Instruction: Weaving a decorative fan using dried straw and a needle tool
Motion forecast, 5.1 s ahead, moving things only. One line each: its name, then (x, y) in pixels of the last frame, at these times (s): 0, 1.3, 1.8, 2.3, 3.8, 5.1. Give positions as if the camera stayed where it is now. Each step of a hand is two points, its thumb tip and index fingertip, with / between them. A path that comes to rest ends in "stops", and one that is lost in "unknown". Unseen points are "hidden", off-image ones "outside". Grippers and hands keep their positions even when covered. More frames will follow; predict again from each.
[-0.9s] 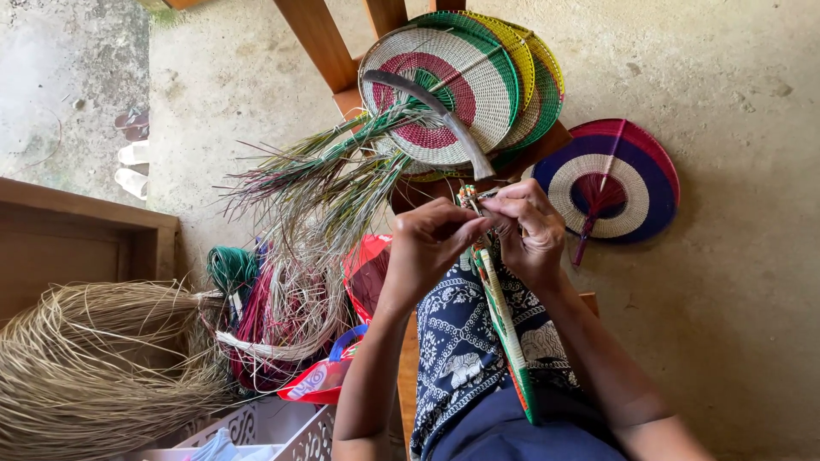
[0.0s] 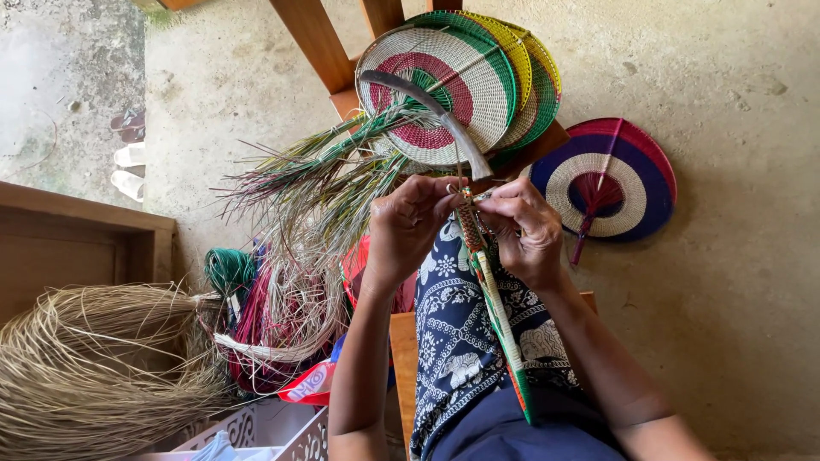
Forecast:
left hand: (456, 199)/(453, 195) (478, 213)/(478, 190) (475, 205)/(474, 195) (476, 206)/(473, 196) (459, 206)/(452, 206) (486, 202)/(480, 199)
right hand: (481, 208)/(474, 204) (492, 258)/(495, 263) (496, 225)/(484, 211) (493, 220)/(485, 213) (481, 213)/(477, 211) (485, 207)/(493, 206)

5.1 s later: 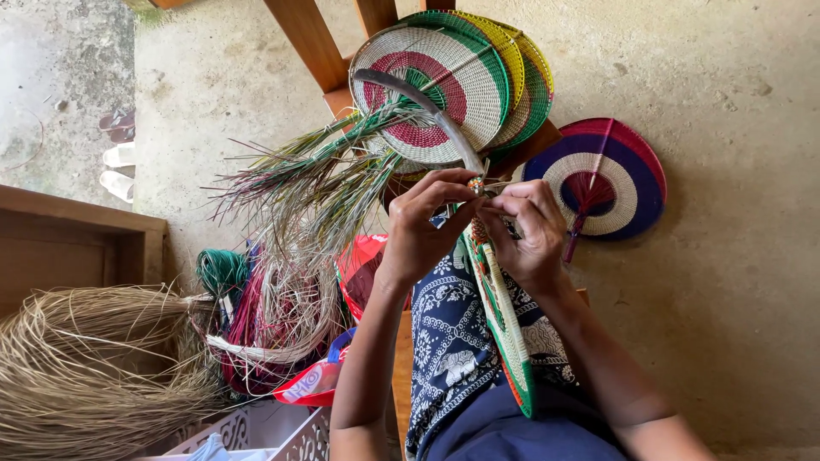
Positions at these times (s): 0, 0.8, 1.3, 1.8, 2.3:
woven straw fan with green and orange rim: (502, 315) (510, 316) (543, 354) (536, 376) (529, 373)
left hand: (480, 201)/(474, 198) (492, 194)/(491, 166) (505, 222)/(493, 192) (486, 246)/(478, 213) (479, 246)/(471, 214)
right hand: (478, 206)/(486, 205) (505, 241)/(506, 239) (569, 240)/(551, 224) (513, 257)/(495, 238) (501, 256)/(476, 241)

